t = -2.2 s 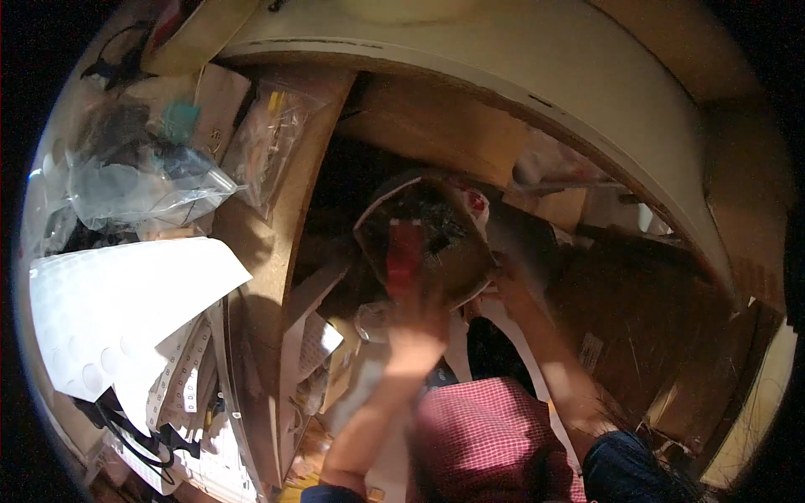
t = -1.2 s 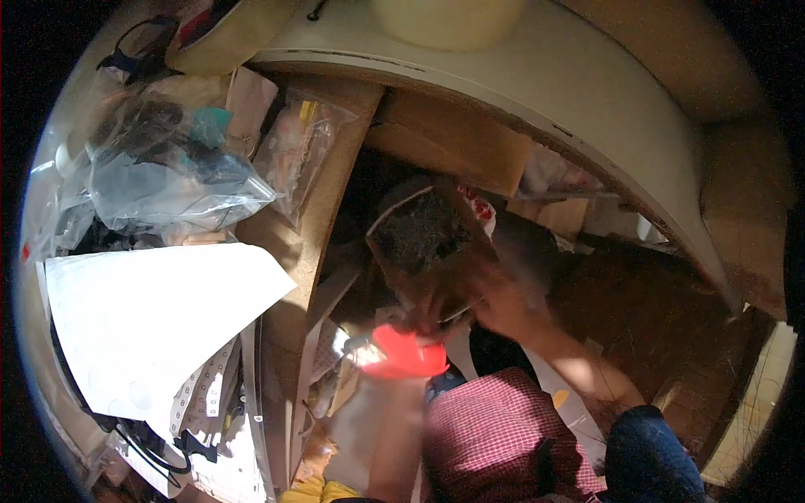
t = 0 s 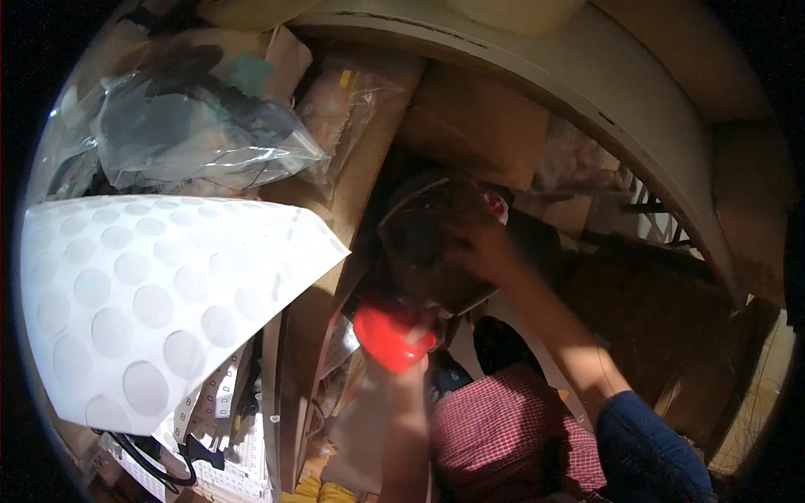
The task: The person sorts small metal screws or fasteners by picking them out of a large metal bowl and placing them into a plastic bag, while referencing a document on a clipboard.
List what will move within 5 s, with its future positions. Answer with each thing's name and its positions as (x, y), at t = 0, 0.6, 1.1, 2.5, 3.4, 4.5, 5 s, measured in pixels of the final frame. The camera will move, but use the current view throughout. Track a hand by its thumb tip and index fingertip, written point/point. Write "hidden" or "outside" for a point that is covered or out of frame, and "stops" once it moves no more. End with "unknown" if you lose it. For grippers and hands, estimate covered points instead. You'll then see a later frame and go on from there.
red tape dispenser: (392, 333) (397, 339) (405, 342) (411, 345) outside outside outside
small cardboard box of screws: (440, 241) (440, 241) (440, 241) (455, 243) (633, 490) outside outside
left hand: (422, 324)/(406, 300) (426, 332)/(412, 316) (428, 330)/(418, 317) (423, 341)/(423, 335) outside outside outside
right hand: (452, 249)/(447, 228) (451, 241)/(446, 224) (446, 246)/(443, 226) (516, 278)/(518, 264) outside/(589, 489) outside outside

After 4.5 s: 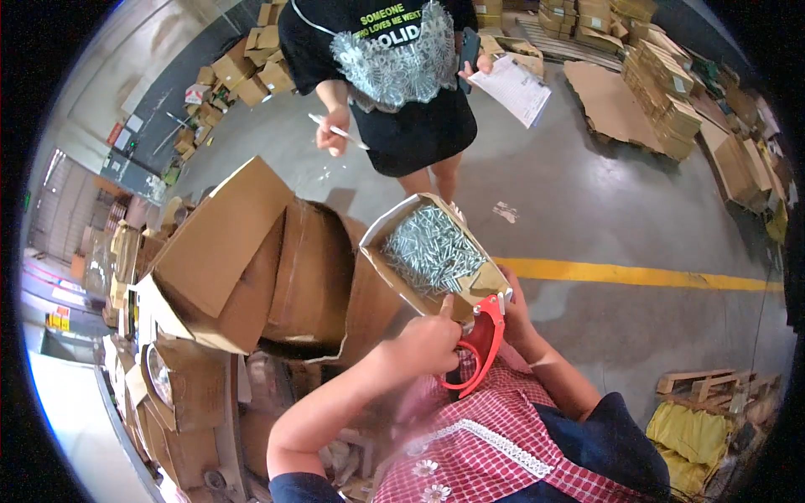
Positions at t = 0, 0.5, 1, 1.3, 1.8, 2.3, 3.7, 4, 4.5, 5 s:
red tape dispenser: (482, 346) (447, 312) (437, 281) (454, 261) (465, 254) (461, 259) (366, 325) (367, 327) (397, 310) (379, 314)
small cardboard box of screws: (434, 258) (433, 194) (399, 154) (411, 143) (405, 155) (400, 159) (350, 136) stops
left hand: (446, 349)/(444, 339) (409, 306)/(418, 296) (409, 273)/(408, 271) (421, 265)/(419, 258) (433, 267)/(435, 258) (430, 274)/(433, 259) (367, 328)/(372, 318) (373, 330)/(378, 319) (398, 309)/(400, 303) (390, 314)/(392, 313)
right hand: (488, 297)/(491, 265) (481, 262)/(481, 238) (456, 225)/(458, 202) (466, 208)/(459, 195) (466, 219)/(456, 217) (460, 213)/(444, 200) (446, 283)/(439, 283) (442, 290)/(435, 288) (454, 273)/(446, 273) (440, 279)/(432, 279)

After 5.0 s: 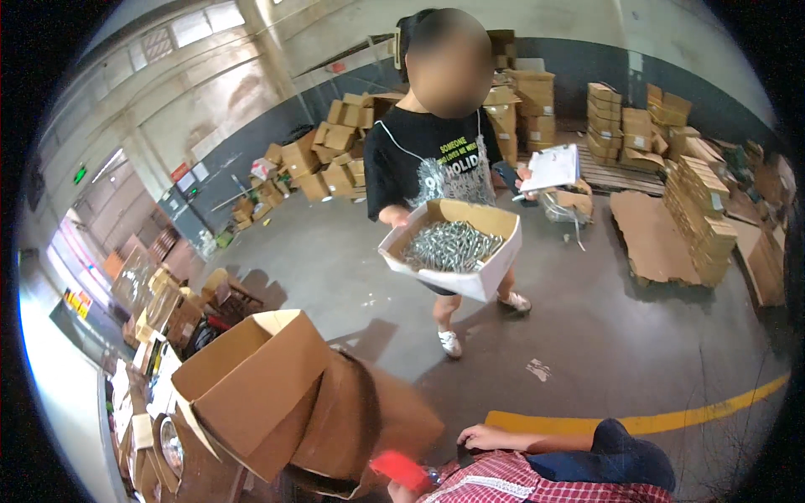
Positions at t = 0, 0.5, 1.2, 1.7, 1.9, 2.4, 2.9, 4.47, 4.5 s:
red tape dispenser: (401, 472) (401, 460) outside outside outside outside outside hidden hidden
left hand: (412, 474)/(414, 473) (423, 443)/(424, 444) outside outside outside outside outside (507, 327)/(514, 326) (506, 321)/(513, 320)
right hand: (465, 446)/(458, 444) (473, 440)/(466, 436) (449, 478)/(441, 479) (419, 488)/(419, 484) outside (432, 494)/(432, 495) (444, 489)/(444, 483) (501, 345)/(504, 344) (500, 338)/(504, 337)

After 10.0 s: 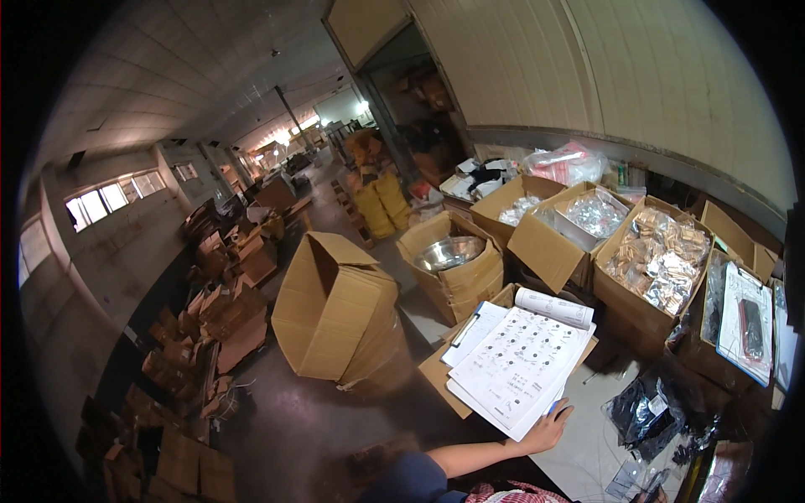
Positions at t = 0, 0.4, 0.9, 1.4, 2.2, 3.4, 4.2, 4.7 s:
clear bag of long metal parts: (654, 484) (656, 483) (654, 484) (654, 484) (647, 500) stops
left hand: (561, 426)/(569, 405) (561, 424)/(570, 404) (561, 424)/(570, 405) (562, 425)/(570, 405) (558, 424)/(566, 407) outside unknown

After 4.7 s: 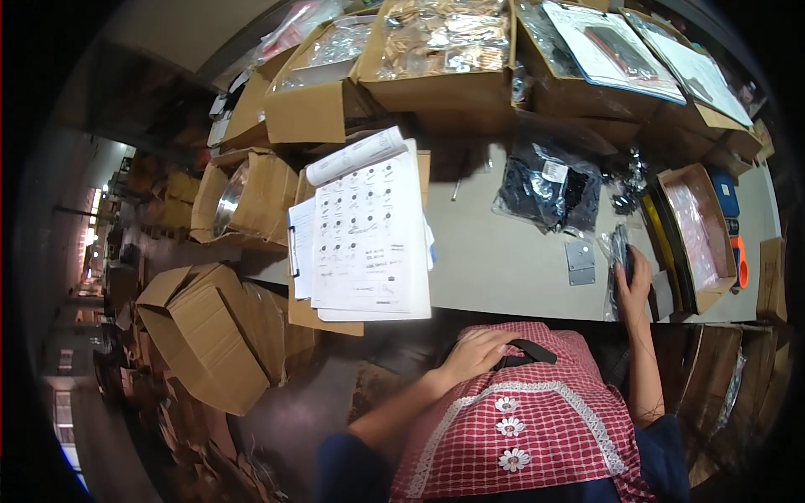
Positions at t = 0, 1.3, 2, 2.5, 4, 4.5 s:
large metal bowl: (230, 199) (230, 199) (230, 199) (230, 199) (466, 258) (492, 271)
left hand: (505, 348)/(516, 335) (485, 334)/(492, 326) (497, 364)/(486, 357) (286, 330)/(283, 321) (385, 300)/(380, 260) (462, 313)/(440, 296)
right hand: (620, 266)/(632, 247) (546, 327)/(539, 315) (543, 322)/(531, 320) (483, 289)/(473, 280) (596, 278)/(569, 257) (612, 291)/(624, 262)

